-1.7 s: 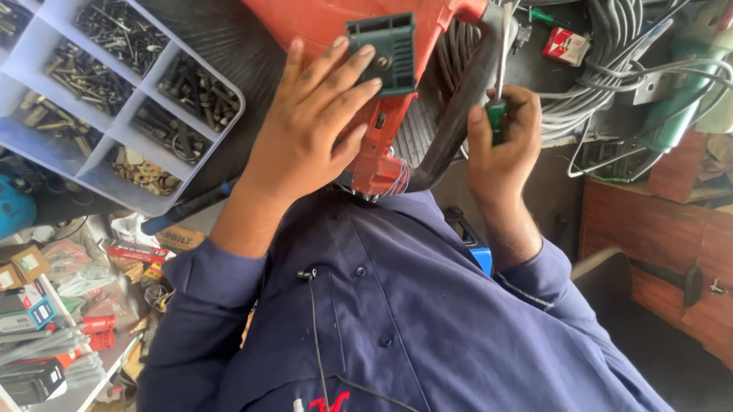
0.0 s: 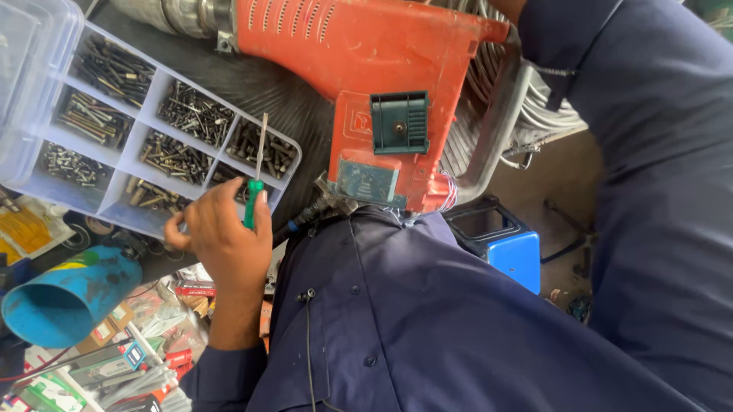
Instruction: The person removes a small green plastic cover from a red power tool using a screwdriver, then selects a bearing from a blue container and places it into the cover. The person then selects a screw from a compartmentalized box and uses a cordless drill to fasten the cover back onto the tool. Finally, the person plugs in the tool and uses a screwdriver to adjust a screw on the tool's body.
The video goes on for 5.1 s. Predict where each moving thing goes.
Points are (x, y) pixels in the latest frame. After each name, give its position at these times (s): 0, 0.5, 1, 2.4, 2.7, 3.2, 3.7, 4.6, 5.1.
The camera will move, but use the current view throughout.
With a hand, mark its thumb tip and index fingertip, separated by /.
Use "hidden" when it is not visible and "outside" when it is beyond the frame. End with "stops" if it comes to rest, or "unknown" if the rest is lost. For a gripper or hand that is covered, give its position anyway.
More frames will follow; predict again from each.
green-handled screwdriver: (255, 183) (260, 182) hidden (267, 195) stops
green and black cordless drill: hidden hidden hidden (272, 139) (270, 139) (318, 118) (355, 71) outside outside
small dark green plastic cover: (400, 122) (400, 122) (400, 122) (392, 98) (391, 98) (389, 99) (389, 98) (398, 100) (396, 94)
left hand: (263, 192)/(240, 181) (273, 197)/(254, 176) (337, 202)/(313, 132) (291, 174)/(272, 149) (285, 180)/(266, 151) (314, 158)/(341, 62) (378, 124)/(407, 49) (539, 52)/(553, 22) outside

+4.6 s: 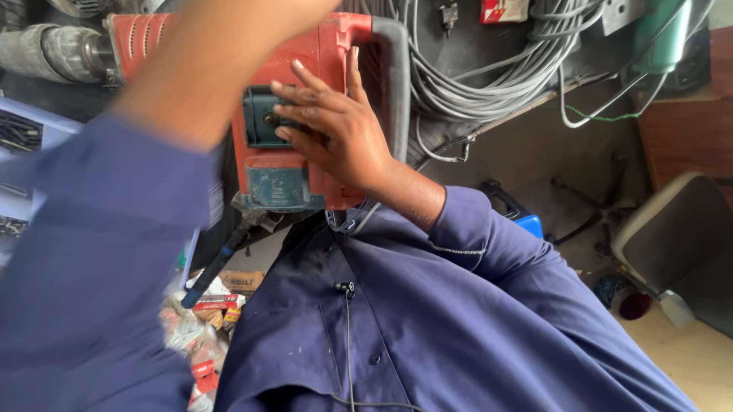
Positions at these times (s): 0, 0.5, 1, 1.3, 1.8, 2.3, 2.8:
green-handled screwdriver: (165, 228) (165, 228) (165, 228) (165, 228) (165, 228) (161, 273) (156, 322)
small dark green plastic cover: (271, 117) (268, 110) (268, 110) (258, 107) (248, 117) stops
left hand: (364, 52)/(383, 14) outside (251, 229)/(252, 217) (233, 263)/(218, 257) (208, 240)/(196, 235) (174, 253)/(151, 245) (164, 333)/(159, 301)
right hand: (285, 136)/(279, 113) (373, 97)/(373, 88) outside (284, 97)/(267, 80) (222, 219)/(194, 216) (185, 246)/(159, 236) (252, 255)/(252, 250)

